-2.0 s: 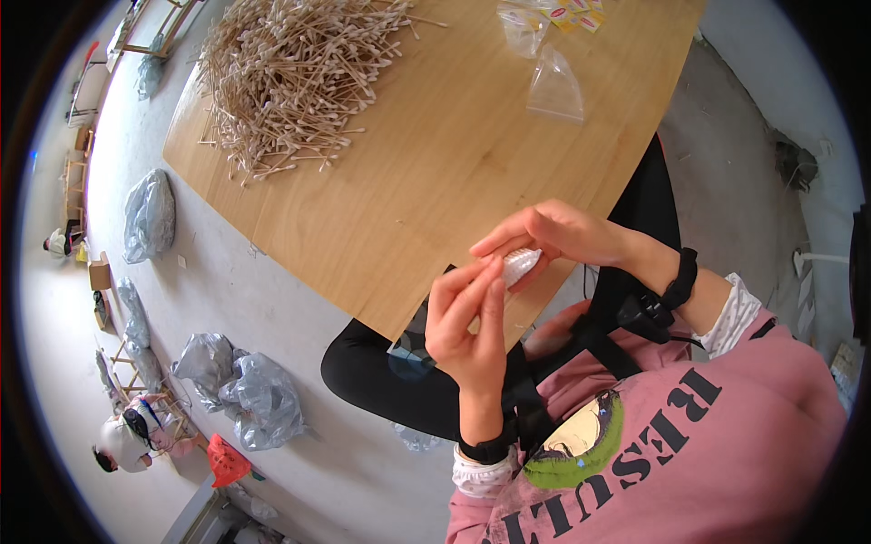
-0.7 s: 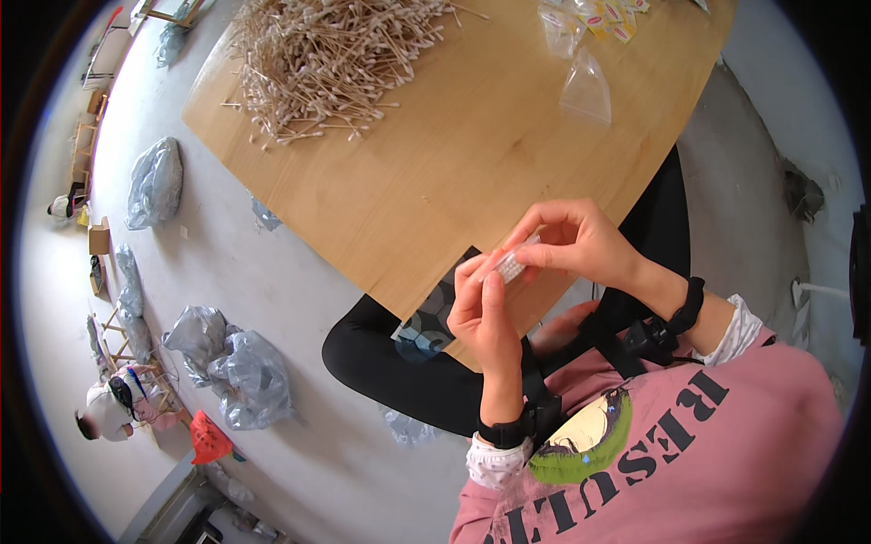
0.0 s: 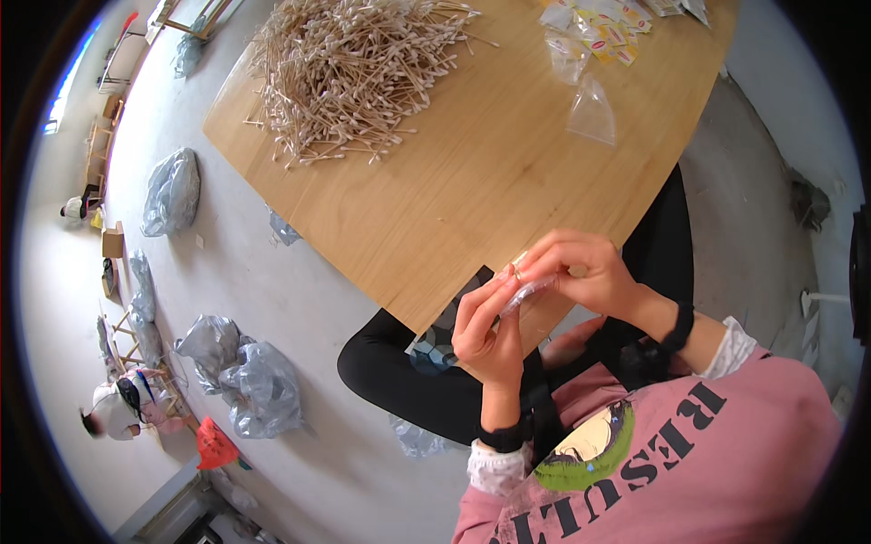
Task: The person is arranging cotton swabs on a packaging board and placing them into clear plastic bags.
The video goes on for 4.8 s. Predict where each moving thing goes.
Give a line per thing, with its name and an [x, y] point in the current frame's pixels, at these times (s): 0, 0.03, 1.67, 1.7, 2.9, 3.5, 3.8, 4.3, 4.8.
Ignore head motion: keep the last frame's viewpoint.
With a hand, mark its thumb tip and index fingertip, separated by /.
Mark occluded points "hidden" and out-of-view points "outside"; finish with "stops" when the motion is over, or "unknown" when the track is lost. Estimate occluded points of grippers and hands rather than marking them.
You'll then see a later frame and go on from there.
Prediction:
clear bag filled with cotton swabs: [528, 291] [528, 286] [584, 413] [591, 407] [620, 140] hidden hidden hidden hidden
empty clear zip bag: hidden hidden hidden hidden hidden [550, 20] [513, 39] [477, 293] [473, 389]
left hand: [516, 286]/[512, 272] [516, 286]/[511, 272] [543, 434]/[535, 432] [545, 429]/[538, 428] [521, 361]/[513, 336] unknown
right hand: [539, 277]/[529, 280] [539, 278]/[528, 280] [585, 439]/[587, 426] [582, 437]/[585, 424] [657, 136]/[655, 143] [581, 44]/[571, 15] [538, 93]/[529, 66] [524, 336]/[516, 284] [591, 77]/[586, 54]

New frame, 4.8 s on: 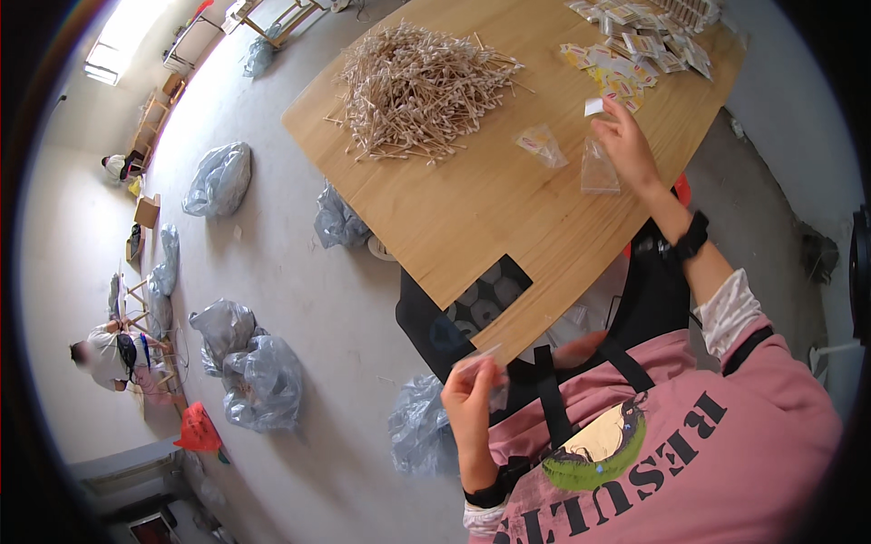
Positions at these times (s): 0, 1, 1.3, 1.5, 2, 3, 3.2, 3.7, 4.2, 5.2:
empty clear zip bag: [482, 373] [506, 368] [506, 341] [512, 345] [526, 350] [464, 376] [462, 370] [464, 366] [446, 380] [455, 391]
left hand: [491, 363]/[492, 358] [508, 363]/[495, 349] [476, 375]/[474, 368] [489, 374]/[484, 367] [506, 371]/[482, 356] [449, 399]/[439, 383] [435, 394]/[430, 381] [445, 403]/[442, 397] [485, 377]/[477, 366] [487, 417]/[471, 411]
right hand: [598, 118]/[596, 101] [510, 362]/[512, 349] [504, 327]/[509, 326] [510, 331]/[514, 329] [513, 341]/[524, 336] [556, 341]/[553, 348] [582, 352]/[569, 359] [533, 379]/[519, 336] [494, 387]/[472, 378] [484, 397]/[484, 389]

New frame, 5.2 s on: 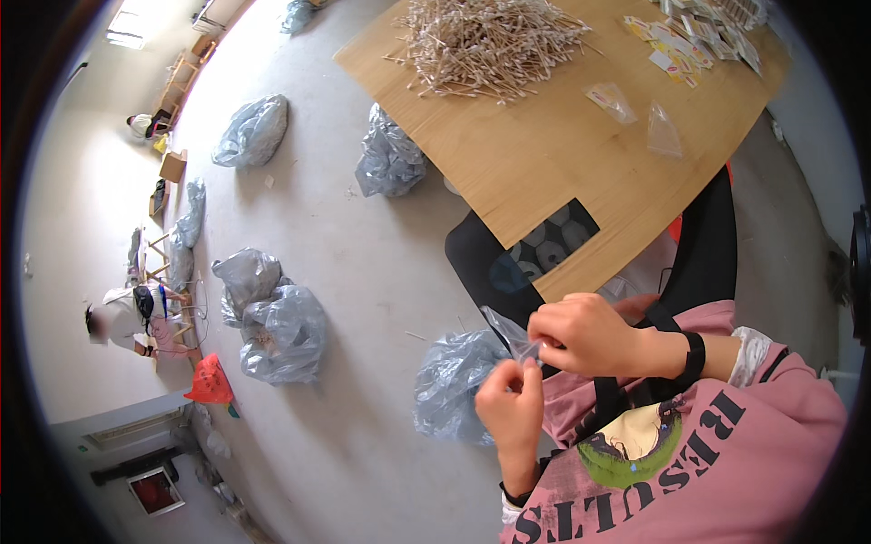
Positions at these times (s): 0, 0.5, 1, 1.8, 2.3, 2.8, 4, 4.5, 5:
empty clear zip bag: [512, 336] [498, 321] [519, 276] [514, 283] [526, 257] stops
clear zip bag: [611, 102] [611, 102] [611, 102] [610, 85] [600, 186] [609, 223] [649, 180] [652, 185] [690, 134]
yellow and white paper label: [603, 97] [603, 97] [603, 97] [601, 86] [599, 173] [634, 95] [627, 37] stops
left hand: [538, 371]/[522, 363] [509, 330]/[489, 314] [520, 299]/[492, 250] [530, 310]/[493, 263] [605, 228]/[602, 219] [615, 240]/[613, 233] [610, 196]/[615, 200] [616, 200]/[602, 185] [614, 238]/[613, 235]
right hand: [542, 345]/[543, 336] [545, 308]/[534, 293] [616, 244]/[600, 225] [636, 137]/[623, 110] [615, 233]/[617, 195] [638, 86]/[634, 94] [661, 164]/[669, 176] [661, 168]/[671, 173] [695, 114]/[696, 117]

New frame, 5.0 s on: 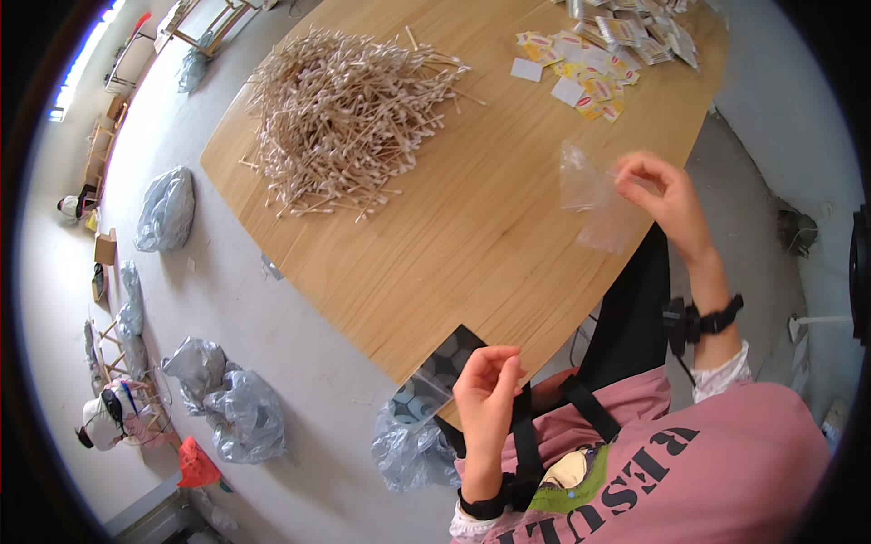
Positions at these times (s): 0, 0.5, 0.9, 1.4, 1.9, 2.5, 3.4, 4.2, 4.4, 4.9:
clear zip bag: [612, 218] [526, 305] [519, 304] [534, 315] [602, 112] [608, 109] stops
empty clear zip bag: [581, 181] [526, 305] [525, 316] [542, 325] [593, 125] [583, 122] stops
small bunch of cotton swabs: hidden hidden hidden hidden hidden [466, 99] [473, 274] [492, 256] [490, 278] [486, 269]
left hand: [515, 357]/[516, 350] [518, 315]/[498, 290] [491, 326]/[487, 330] [441, 318]/[439, 307] [501, 352]/[496, 343] [493, 344]/[492, 338] [460, 297]/[431, 248] [452, 287]/[449, 280] [458, 276]/[455, 268] [554, 296]/[478, 266]
right hand: [622, 176]/[624, 177] [551, 311]/[547, 304] [555, 293]/[543, 294] [557, 297]/[555, 289] [613, 75]/[613, 51] [459, 107]/[451, 92] [506, 295]/[481, 248] [537, 244]/[527, 235] [531, 283]/[520, 278] [456, 156]/[454, 132]

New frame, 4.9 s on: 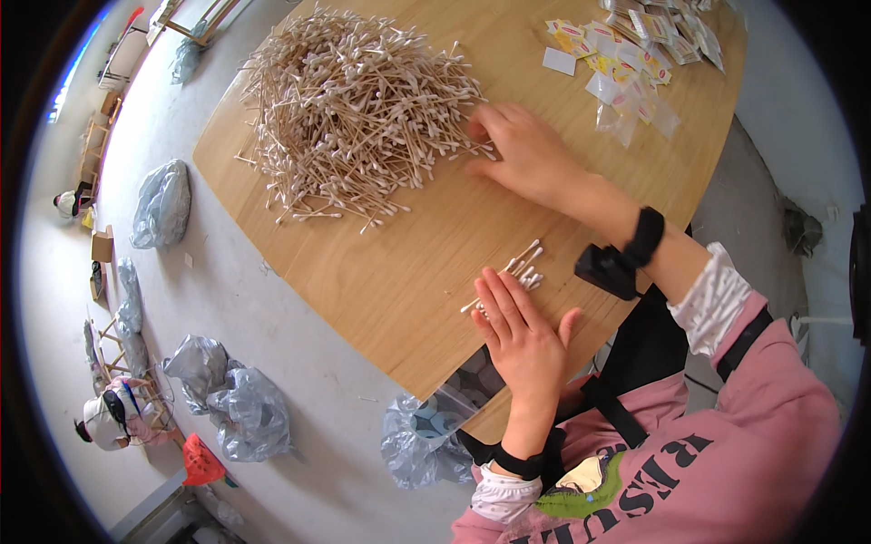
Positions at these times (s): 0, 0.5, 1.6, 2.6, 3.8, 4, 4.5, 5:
small bunch of cotton swabs: [506, 279] [515, 300] [520, 301] [498, 281] [518, 297] [516, 302] [523, 300] [522, 297]
single cotton swab: hidden hidden hidden hidden [485, 269] [483, 274] [531, 248] [700, 232]
left hand: [576, 307]/[500, 276] [586, 327]/[513, 296] [589, 316]/[501, 282] [427, 327]/[397, 282] [549, 323]/[448, 310] [557, 313]/[454, 292] [554, 312]/[458, 288] [565, 319]/[499, 281]
right hand: [476, 156]/[473, 130] [533, 261]/[533, 252] [577, 247]/[568, 241] [533, 217]/[493, 204] [519, 268]/[518, 259] [507, 267]/[511, 260] [550, 245]/[554, 234] [710, 248]/[707, 240]

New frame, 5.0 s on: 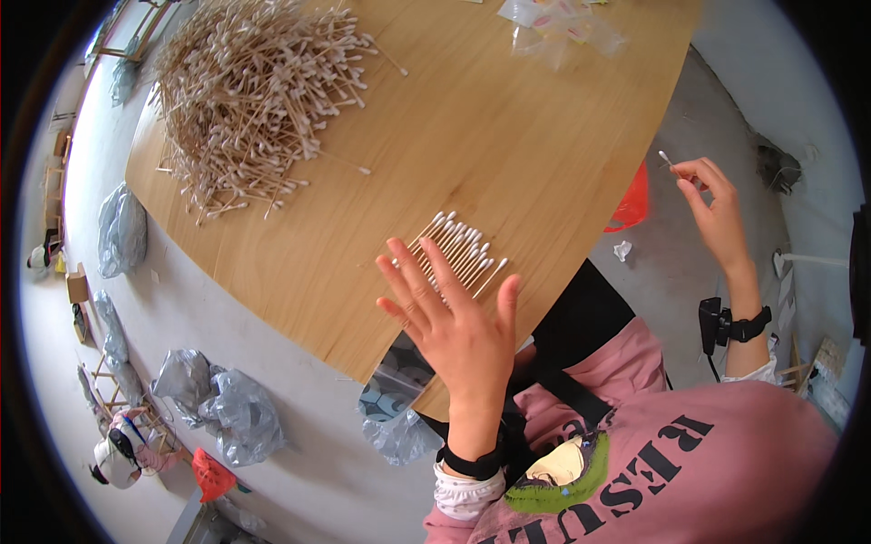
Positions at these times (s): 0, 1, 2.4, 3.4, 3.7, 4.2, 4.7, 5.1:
small bunch of cotton swabs: [455, 256] [464, 251] [436, 277] [424, 278] [436, 280] [458, 270] [451, 267] [452, 272]
right hand: [683, 181]/[680, 173] [483, 224]/[480, 211] [473, 241]/[425, 189] [465, 219]/[409, 186] [454, 227]/[416, 191] [578, 201]/[549, 187] [461, 285]/[424, 239] [679, 236]/[673, 214]

